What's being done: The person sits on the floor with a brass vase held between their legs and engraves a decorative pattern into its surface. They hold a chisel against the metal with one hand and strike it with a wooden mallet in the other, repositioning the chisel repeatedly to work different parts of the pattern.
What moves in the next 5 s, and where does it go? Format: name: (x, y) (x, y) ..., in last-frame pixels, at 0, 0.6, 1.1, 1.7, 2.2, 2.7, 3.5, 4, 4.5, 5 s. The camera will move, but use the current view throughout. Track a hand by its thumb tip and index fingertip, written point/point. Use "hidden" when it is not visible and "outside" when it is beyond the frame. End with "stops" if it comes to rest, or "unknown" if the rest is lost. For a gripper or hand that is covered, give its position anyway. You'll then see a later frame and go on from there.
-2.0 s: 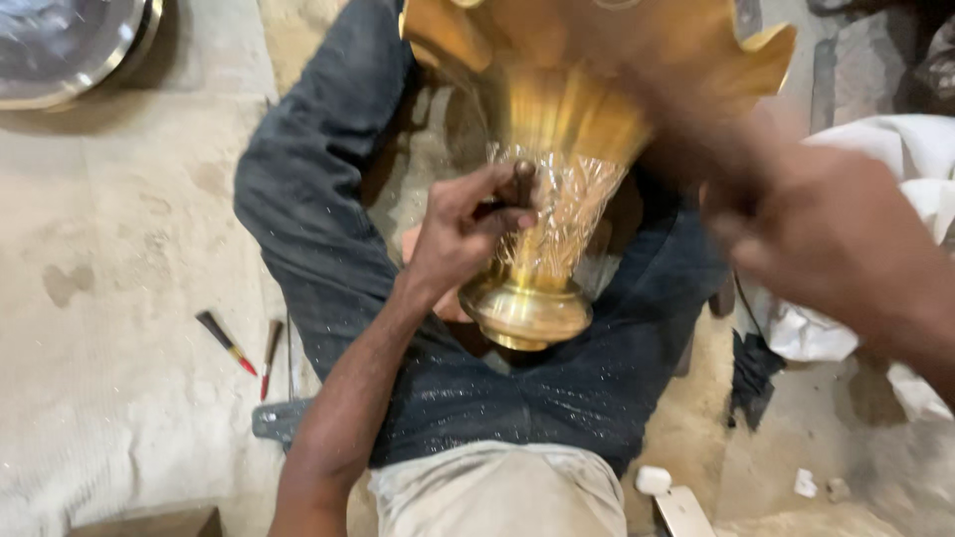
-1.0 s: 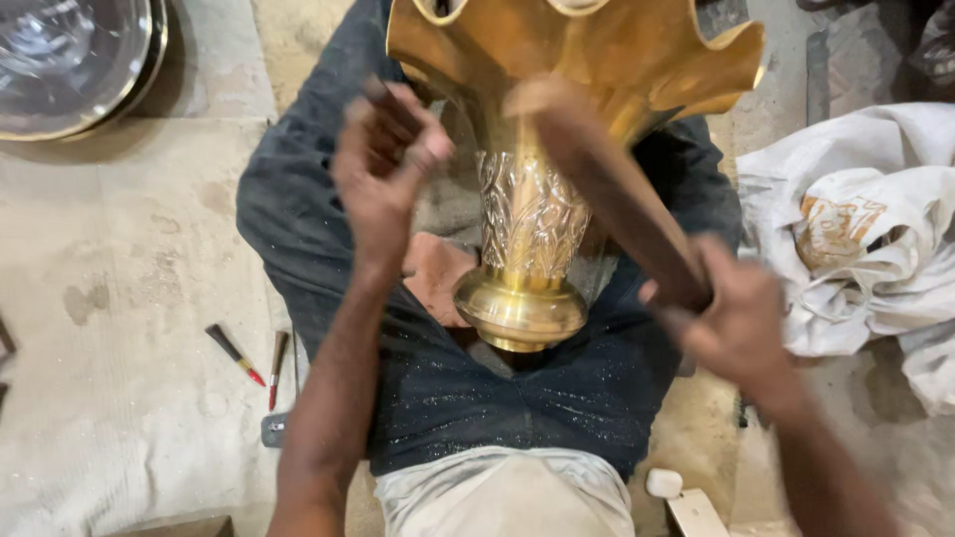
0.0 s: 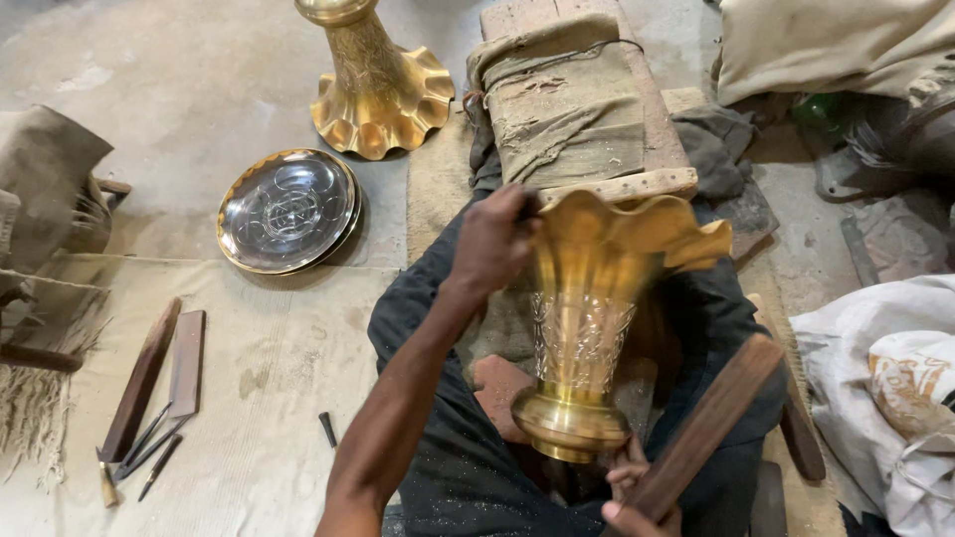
long wooden mallet: (698, 440) (691, 431) (769, 388) (747, 348) (731, 325) (744, 309) (652, 300) (582, 258) (593, 241) (638, 215)
small metal engraving chisel: (525, 209) (668, 220) (556, 274) (563, 297) (563, 296) (541, 286) (559, 326) (564, 313) (574, 310) (579, 314)
left hand: (539, 213)/(545, 197) (627, 247)/(645, 223) (574, 291)/(566, 260) (585, 324)/(572, 292) (586, 320)/(571, 290) (567, 305)/(550, 274) (588, 317)/(570, 304) (594, 315)/(579, 304) (597, 321)/(581, 308) (601, 324)/(591, 304)
right hand: (598, 468)/(603, 443) (596, 455)/(610, 449) (666, 421)/(687, 414) (682, 389)/(704, 383) (676, 377)/(697, 370) (691, 367)/(718, 358) (742, 318)/(733, 283) (690, 279)/(676, 249) (699, 286)/(693, 250) (712, 286)/(705, 258)

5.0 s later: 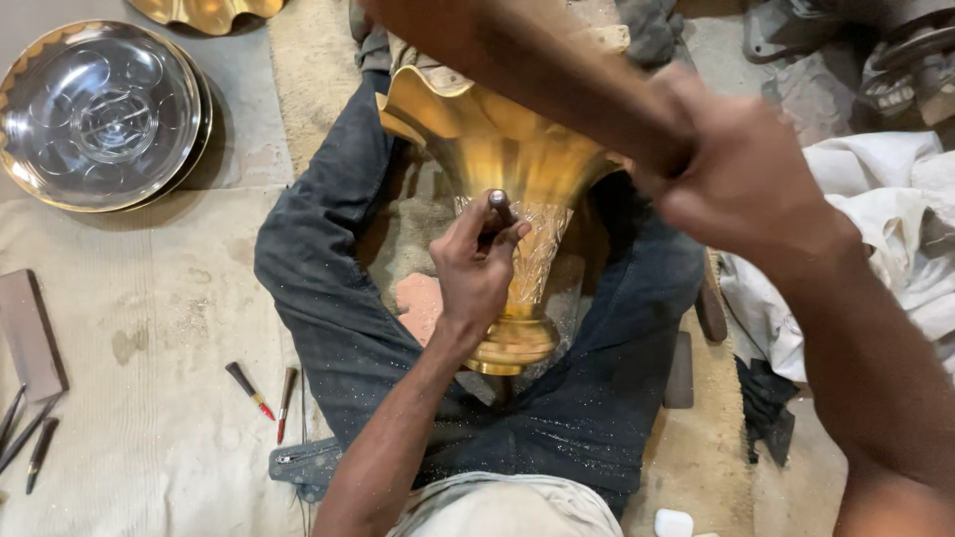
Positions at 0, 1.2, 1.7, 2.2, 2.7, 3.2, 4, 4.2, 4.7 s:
long wooden mallet: (560, 82) (569, 175) (598, 111) (578, 185) (579, 186) (575, 197) (581, 192) (723, 120) (614, 168)
small metal engraving chisel: (500, 212) (505, 215) (505, 211) (513, 221) (517, 221) (522, 227) stops
left hand: (524, 220)/(511, 198) (530, 220)/(516, 195) (526, 227)/(513, 196) (532, 230)/(522, 201) (531, 231)/(524, 200) (536, 237)/(525, 218) stops
right hand: (641, 166)/(635, 132) (653, 181)/(657, 165) (638, 189)/(647, 148) (660, 192)/(654, 172) (666, 208)/(665, 189) (649, 214)/(646, 182) (642, 216)/(653, 192) (655, 213)/(671, 183) (669, 213)/(668, 197)

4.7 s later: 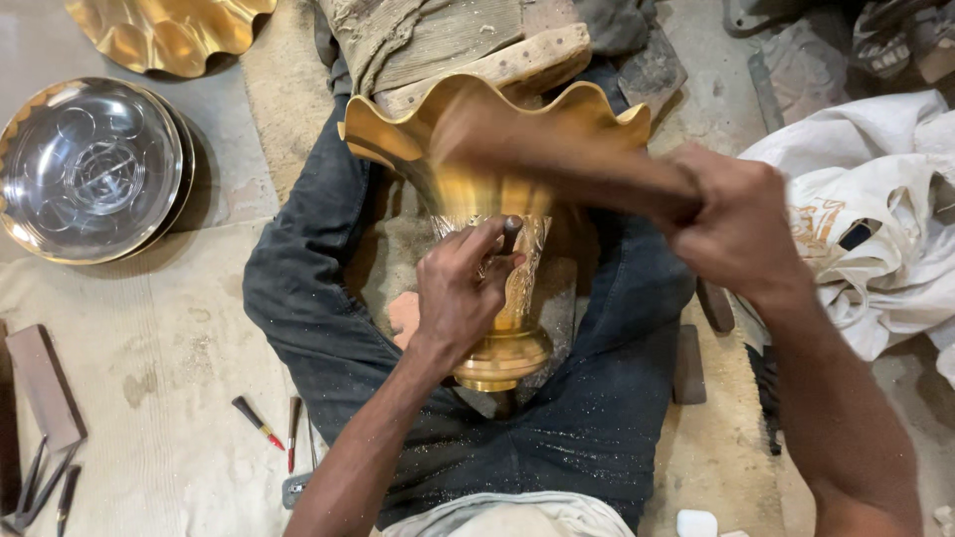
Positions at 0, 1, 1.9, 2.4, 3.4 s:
long wooden mallet: (589, 167) (713, 115) (694, 141) (606, 188) (595, 237)
right hand: (651, 209)/(648, 192) (640, 227)/(661, 209) (647, 235)/(658, 214) (658, 248)/(655, 225) (668, 287)/(664, 259)

